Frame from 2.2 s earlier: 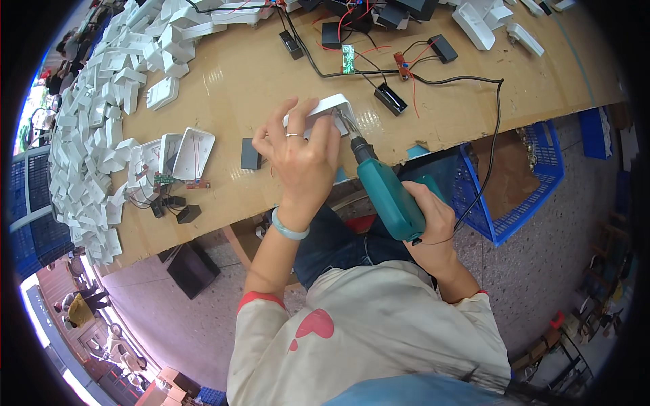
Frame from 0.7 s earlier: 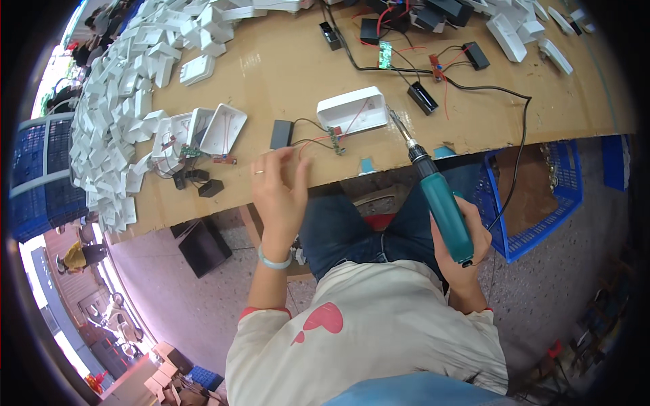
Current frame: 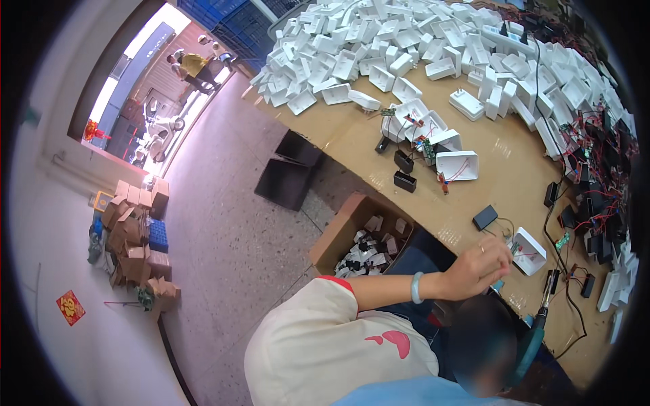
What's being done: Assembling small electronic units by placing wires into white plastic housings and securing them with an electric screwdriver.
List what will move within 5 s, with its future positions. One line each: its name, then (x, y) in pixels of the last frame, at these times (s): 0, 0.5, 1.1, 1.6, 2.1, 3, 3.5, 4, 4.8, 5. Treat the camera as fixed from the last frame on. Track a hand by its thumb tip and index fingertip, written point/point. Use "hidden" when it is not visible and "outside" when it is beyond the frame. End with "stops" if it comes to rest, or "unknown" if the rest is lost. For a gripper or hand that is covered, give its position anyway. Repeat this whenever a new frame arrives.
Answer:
teal electric gun-shaped tool: (532, 340) (505, 357) (494, 357) (491, 359) (488, 360) (490, 364) (493, 364) (497, 336) (503, 320) (502, 319)
black box with wired circuit board: (484, 217) (480, 223) (483, 227) (486, 226) (484, 226) (487, 228) stops
left hand: (504, 268)/(501, 264) (510, 269)/(510, 265) (502, 274)/(508, 270) (505, 271)/(509, 271) (515, 264)/(518, 261) (505, 281)/(514, 277) (521, 262)/(523, 260) (525, 253)/(528, 251) stops
right hand: (507, 364)/(517, 348) (496, 350)/(508, 350) (488, 352)/(504, 351) (485, 354)/(502, 352) (482, 355)/(499, 353) (484, 358)/(501, 357) (489, 357)/(505, 356) (489, 340)/(508, 334) (494, 336)/(514, 322) (493, 335)/(514, 321)

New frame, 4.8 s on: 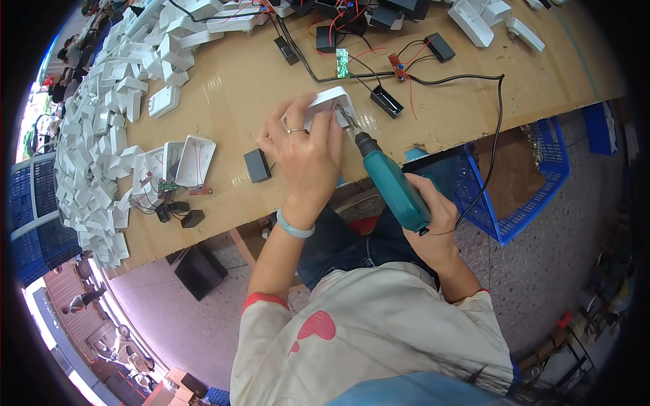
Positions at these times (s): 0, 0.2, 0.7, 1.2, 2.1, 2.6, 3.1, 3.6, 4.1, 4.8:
teal electric gun-shaped tool: (392, 186) (391, 186) (388, 188) (391, 190) (443, 204) (442, 175) (439, 159) (456, 166) (449, 172) (460, 167)
white plastic housing: (325, 106) (325, 106) (326, 106) (326, 106) (293, 114) (186, 150) stops
white plastic housing: hidden hidden hidden hidden hidden hidden (231, 96) (249, 99) (277, 120) (279, 92)
black box with wired circuit board: (257, 165) (257, 165) (256, 166) (256, 166) (236, 177) (211, 196) (192, 211) stops
left hand: (334, 122)/(329, 117) (333, 122)/(329, 116) (333, 122)/(329, 117) (333, 122)/(330, 117) (301, 133)/(282, 122) (202, 100)/(169, 107) (232, 116)/(228, 105) (269, 116)/(267, 106) (274, 111)/(269, 74) (269, 42)/(263, 38)
right hand: (406, 202)/(404, 175) (404, 204)/(403, 175) (397, 204)/(403, 182) (402, 208)/(406, 181) (427, 208)/(440, 194) (425, 184)/(437, 173) (423, 171)/(434, 161) (436, 180)/(448, 165) (431, 182)/(442, 164) (439, 176)/(452, 161)

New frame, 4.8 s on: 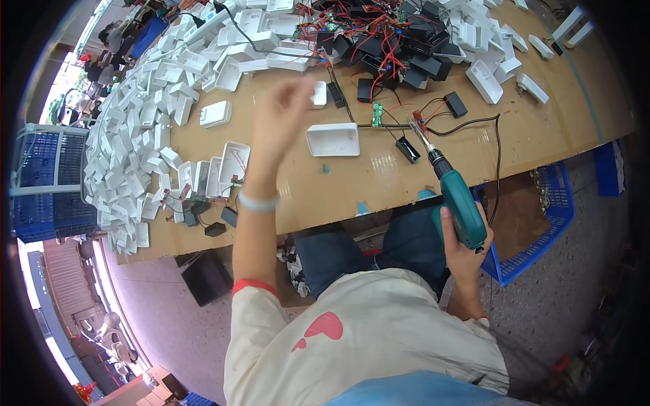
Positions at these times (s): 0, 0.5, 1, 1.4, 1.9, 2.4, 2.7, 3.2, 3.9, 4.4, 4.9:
teal electric gun-shaped tool: (460, 205) (457, 208) (453, 214) (448, 217) (420, 227) (397, 221) (396, 218) (393, 212) (387, 213) (384, 216) (388, 219)
white plastic housing: (333, 140) (333, 140) (328, 127) (340, 142) (341, 140) (348, 141) (350, 140) stops
black box with wired circuit board: (336, 94) (285, 52) (270, 151) (279, 153) (278, 152) (280, 154) stops
left hand: (318, 88)/(311, 81) (223, 31)/(238, 22) (333, 140)/(334, 131) (340, 151)/(341, 142) (340, 146)/(341, 140) (349, 153)/(347, 148) stops
right hand: (443, 212)/(454, 200) (441, 214)/(452, 200) (437, 222)/(447, 206) (433, 225)/(443, 208) (414, 234)/(421, 220) (405, 237)/(406, 210) unknown

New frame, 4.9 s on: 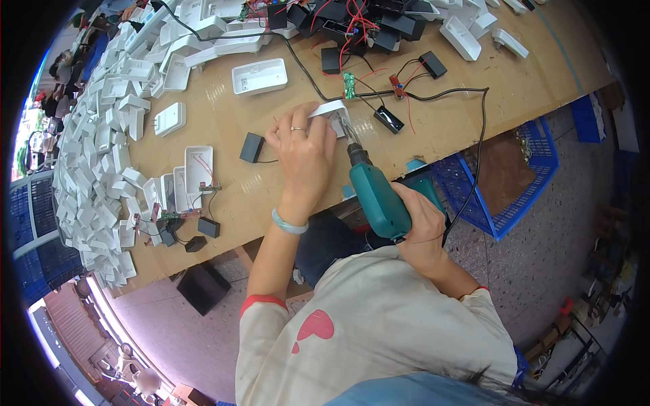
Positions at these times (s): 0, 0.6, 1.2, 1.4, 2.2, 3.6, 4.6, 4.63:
teal electric gun-shaped tool: (378, 197) (424, 206) (416, 211) (413, 214) (410, 212) (373, 198) (384, 204) (383, 204)
black box with wired circuit board: (251, 147) (254, 143) (268, 148) (249, 145) (257, 150) stops
left hand: (326, 127)/(324, 122) (274, 153)/(264, 154) (280, 128)/(273, 128) (287, 128)/(280, 124) (331, 133)/(331, 131) (332, 132)/(329, 127) stops
right hand: (389, 214)/(392, 184) (413, 213)/(426, 194) (410, 219)/(419, 200) (408, 220)/(416, 202) (409, 224)/(416, 201) (390, 219)/(390, 191) stops

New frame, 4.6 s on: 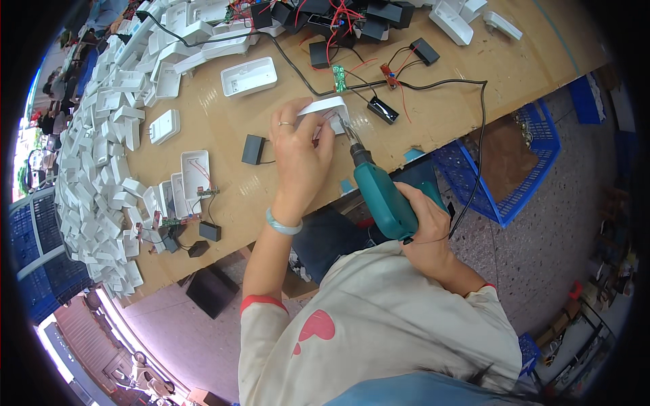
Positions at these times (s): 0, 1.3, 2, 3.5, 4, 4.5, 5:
teal electric gun-shaped tool: (384, 197) (399, 199) (388, 187) (395, 191) (428, 196) (431, 193) (443, 182)
white plastic housing: (324, 111) (330, 111) (331, 110) (332, 110) (337, 112) (249, 147) (212, 182)
black box with wired circuit board: (253, 149) (254, 149) (254, 149) (254, 150) (256, 150) (212, 164) (203, 155)
left hand: (325, 127)/(322, 120) (330, 121)/(324, 115) (334, 123)/(328, 117) (335, 124)/(329, 118) (334, 124)/(329, 115) (272, 158)/(252, 154) (244, 82)/(224, 79)
right hand: (393, 217)/(395, 184) (406, 218)/(408, 189) (402, 212)/(401, 178) (406, 212)/(407, 181) (419, 204)/(430, 186) (418, 199)/(431, 183) (428, 187)/(441, 173)

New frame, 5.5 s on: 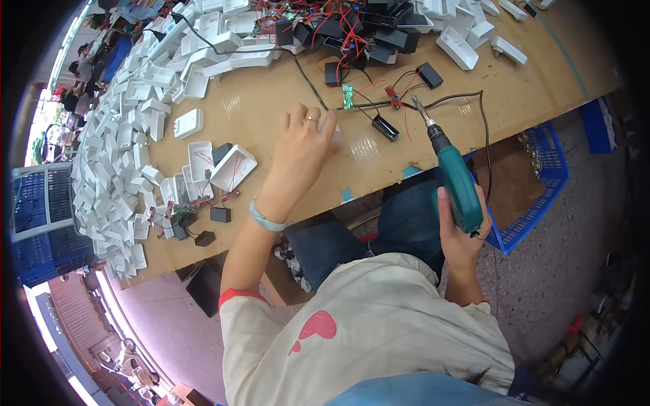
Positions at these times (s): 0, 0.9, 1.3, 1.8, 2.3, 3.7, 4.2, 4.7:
teal electric gun-shaped tool: (458, 185) (462, 190) (440, 205) (397, 216) (389, 203) (378, 198) (379, 201) (388, 211)
white plastic housing: (333, 138) (315, 134) (315, 134) (319, 132) (327, 132) stops
open black box with wired green circuit board: (385, 128) (314, 91) (282, 129) (258, 161) (265, 163) stops
left hand: (334, 141)/(330, 112) (247, 75)/(263, 69) (307, 139)/(307, 133) (317, 140)/(313, 137) (326, 144)/(323, 137) stops
right hand: (441, 193)/(454, 178) (443, 197)/(458, 183) (427, 210)/(441, 199) (397, 229)/(402, 207) (395, 221)/(397, 195) (390, 216)/(390, 190) (390, 220)/(391, 192) (397, 226)/(397, 199)

